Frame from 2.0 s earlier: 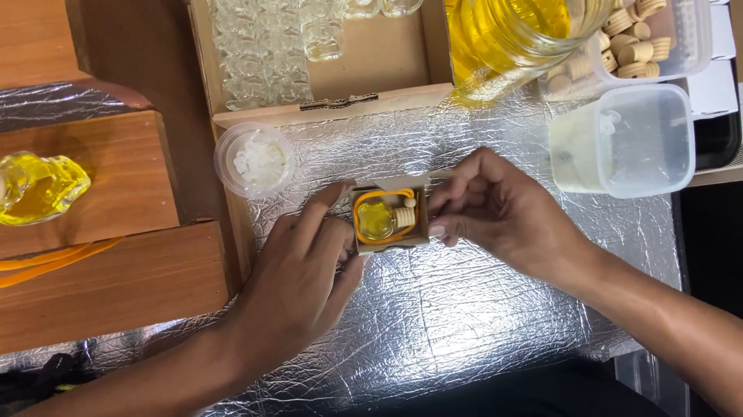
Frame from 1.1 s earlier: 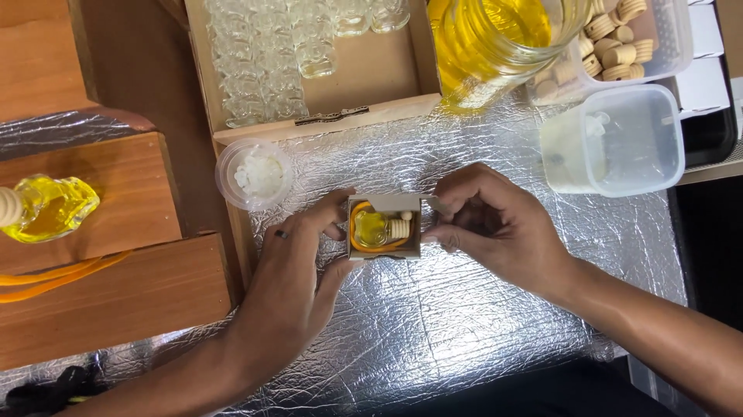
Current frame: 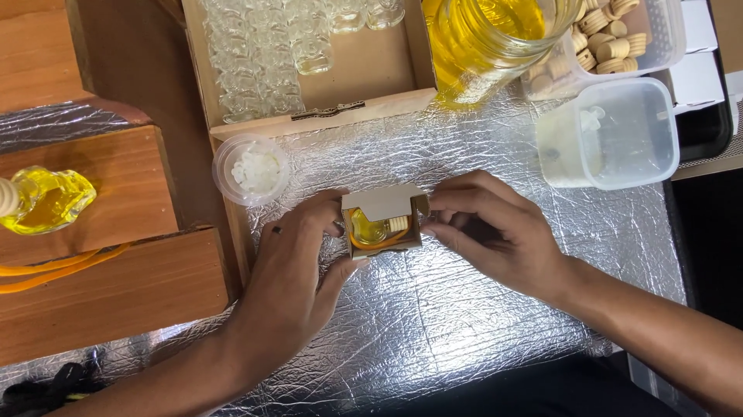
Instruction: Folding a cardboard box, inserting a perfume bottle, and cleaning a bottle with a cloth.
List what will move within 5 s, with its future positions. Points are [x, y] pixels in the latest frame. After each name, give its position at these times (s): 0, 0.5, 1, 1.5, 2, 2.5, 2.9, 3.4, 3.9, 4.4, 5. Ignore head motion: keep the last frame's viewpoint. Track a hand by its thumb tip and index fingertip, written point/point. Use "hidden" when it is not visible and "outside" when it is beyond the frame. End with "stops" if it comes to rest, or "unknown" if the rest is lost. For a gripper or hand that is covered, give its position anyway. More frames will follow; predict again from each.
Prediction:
small white cardboard box: [383, 221] [384, 224] [386, 225] [388, 223] [387, 218] [388, 226] [386, 229] [386, 226] [386, 228] [390, 230] [403, 257]
left hand: [360, 263]/[352, 212] [360, 266]/[339, 201] [357, 271]/[335, 198] [360, 268]/[352, 215] [365, 269]/[344, 206] [358, 268]/[358, 226] [360, 268]/[354, 232] [360, 266]/[354, 232] [358, 267]/[354, 230] [347, 258]/[354, 223] [374, 296]/[385, 219]
right hand: [430, 238]/[427, 207] [432, 243]/[429, 205] [435, 238]/[424, 218] [436, 234]/[428, 203] [436, 234]/[430, 192] [435, 240]/[426, 226] [437, 258]/[413, 226] [414, 263]/[404, 227] [414, 251]/[401, 230] [414, 266]/[390, 244] [403, 300]/[406, 228]

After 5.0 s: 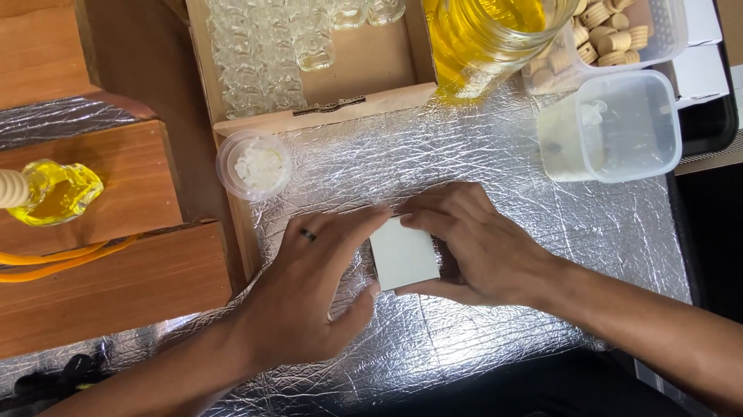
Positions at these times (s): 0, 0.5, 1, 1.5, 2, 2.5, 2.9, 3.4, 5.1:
small white cardboard box: [404, 251] [412, 257] [405, 244] [403, 238] [388, 239] [383, 241] [384, 245] [385, 223] hidden
left hand: [375, 289]/[386, 214] [389, 306]/[380, 220] [386, 293]/[367, 206] [387, 289]/[367, 196] [374, 278]/[361, 213] [374, 275]/[359, 221] [372, 275]/[360, 190] [376, 285]/[364, 202] [374, 254]/[394, 220]
right hand: [404, 294]/[406, 223] [408, 307]/[418, 242] [425, 306]/[415, 196] [422, 292]/[418, 191] [410, 269]/[402, 210] [397, 301]/[399, 214] [393, 294]/[391, 199] [420, 237]/[400, 206] unknown

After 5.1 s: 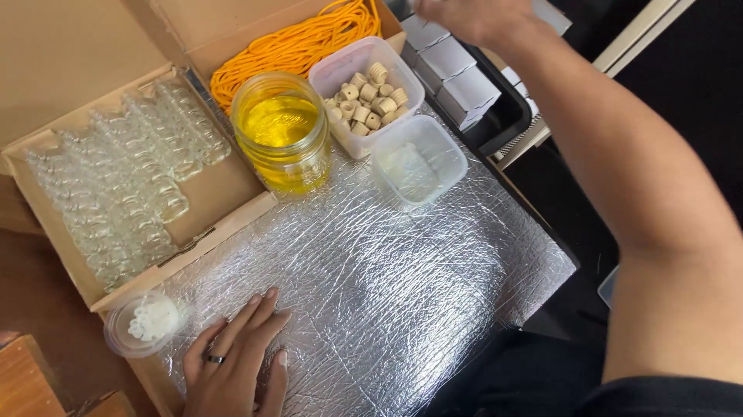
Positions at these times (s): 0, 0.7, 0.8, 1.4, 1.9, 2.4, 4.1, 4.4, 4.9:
left hand: [283, 351]/[290, 312] [282, 344]/[289, 311] [282, 345]/[289, 311] [284, 345]/[290, 308] [284, 346]/[290, 307] [285, 346]/[290, 307] [286, 345]/[291, 308] [282, 352]/[291, 316] [273, 367]/[287, 328]

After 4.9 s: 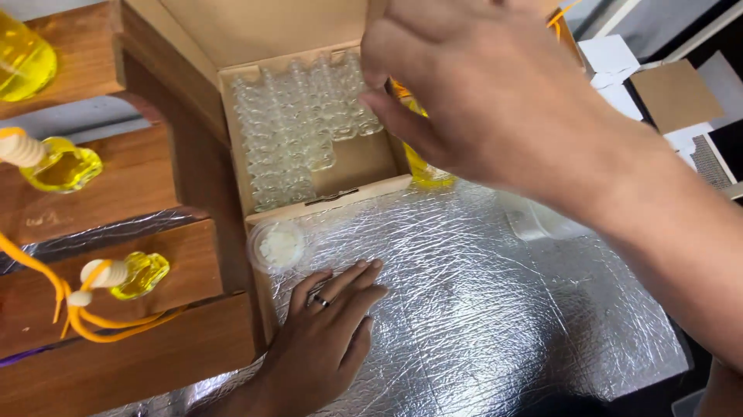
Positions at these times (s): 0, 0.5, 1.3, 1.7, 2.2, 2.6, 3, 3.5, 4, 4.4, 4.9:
small empty clear glass bottle: hidden hidden [362, 123] [362, 240] [359, 283] [378, 229] [375, 243] [378, 245] [385, 249] [382, 250] [410, 224]
gray and yellow cloth: hidden hidden outside outside outside outside outside outside outside outside [414, 397]
left hand: [368, 321]/[388, 293] [364, 323]/[383, 297] [361, 323]/[379, 299] [355, 309]/[353, 262] [352, 307]/[352, 297] [365, 324]/[370, 317] [399, 366]/[405, 364] [405, 365]/[416, 359] outside outside outside/[430, 391]
right hand: [378, 96]/[391, 82] [379, 131]/[367, 124] [391, 110]/[380, 121] [383, 254]/[367, 243] [373, 311]/[348, 272] [384, 250]/[380, 228] [380, 263]/[377, 239] [382, 259]/[389, 241] [394, 268]/[393, 246] [386, 268]/[393, 247] [409, 241]/[423, 239]

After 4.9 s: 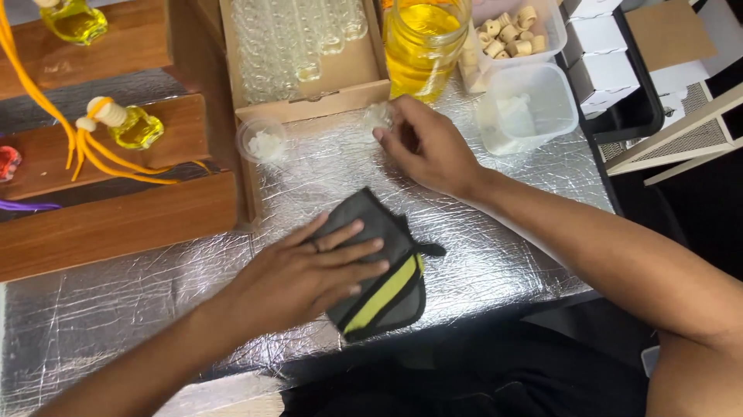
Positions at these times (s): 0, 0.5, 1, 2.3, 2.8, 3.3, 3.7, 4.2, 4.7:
small empty clear glass bottle: [380, 118] [388, 99] [334, 105] [397, 143] [385, 166] [381, 155] [327, 102] [396, 133] [366, 190]
gray and yellow cloth: [371, 266] [382, 192] [376, 183] [390, 202] [375, 235] [367, 227] [358, 182] [376, 194] [371, 181]
left hand: [355, 296]/[388, 267] [356, 195]/[373, 181] [332, 180]/[343, 163] [357, 201]/[362, 195] [353, 203]/[348, 212] [341, 193]/[338, 196] [330, 182]/[316, 154] [338, 192]/[352, 182] [333, 182]/[341, 168]
right hand: [378, 135]/[392, 135] [384, 114]/[394, 109] [334, 112]/[341, 103] [400, 157]/[408, 158] [385, 164]/[390, 167] [380, 162]/[388, 174] [335, 120]/[334, 105] [395, 155]/[405, 143] [369, 206]/[377, 210]

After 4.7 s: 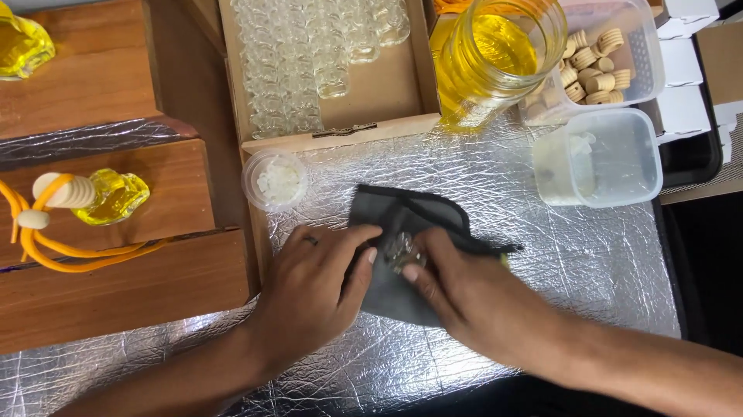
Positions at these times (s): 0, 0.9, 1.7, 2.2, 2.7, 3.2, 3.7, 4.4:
small empty clear glass bottle: [404, 251] [377, 201] [392, 231] [390, 233] [399, 239] [390, 236] [376, 242] [372, 251]
gray and yellow cloth: [418, 253] [413, 253] [423, 229] [416, 227] [422, 230] [418, 226] stops
left hand: [371, 254]/[380, 232] [368, 263]/[355, 245] [368, 246]/[352, 209] [357, 239]/[360, 207] [366, 239]/[383, 228] [386, 260]/[400, 243] [380, 257]/[390, 236] [369, 258]/[385, 245]
right hand: [409, 276]/[417, 277] [382, 221]/[389, 203] [388, 249]/[387, 222] [385, 247]/[387, 224] [402, 270]/[411, 234] [397, 237]/[381, 227] [391, 272]/[392, 231] [391, 255]/[389, 248]

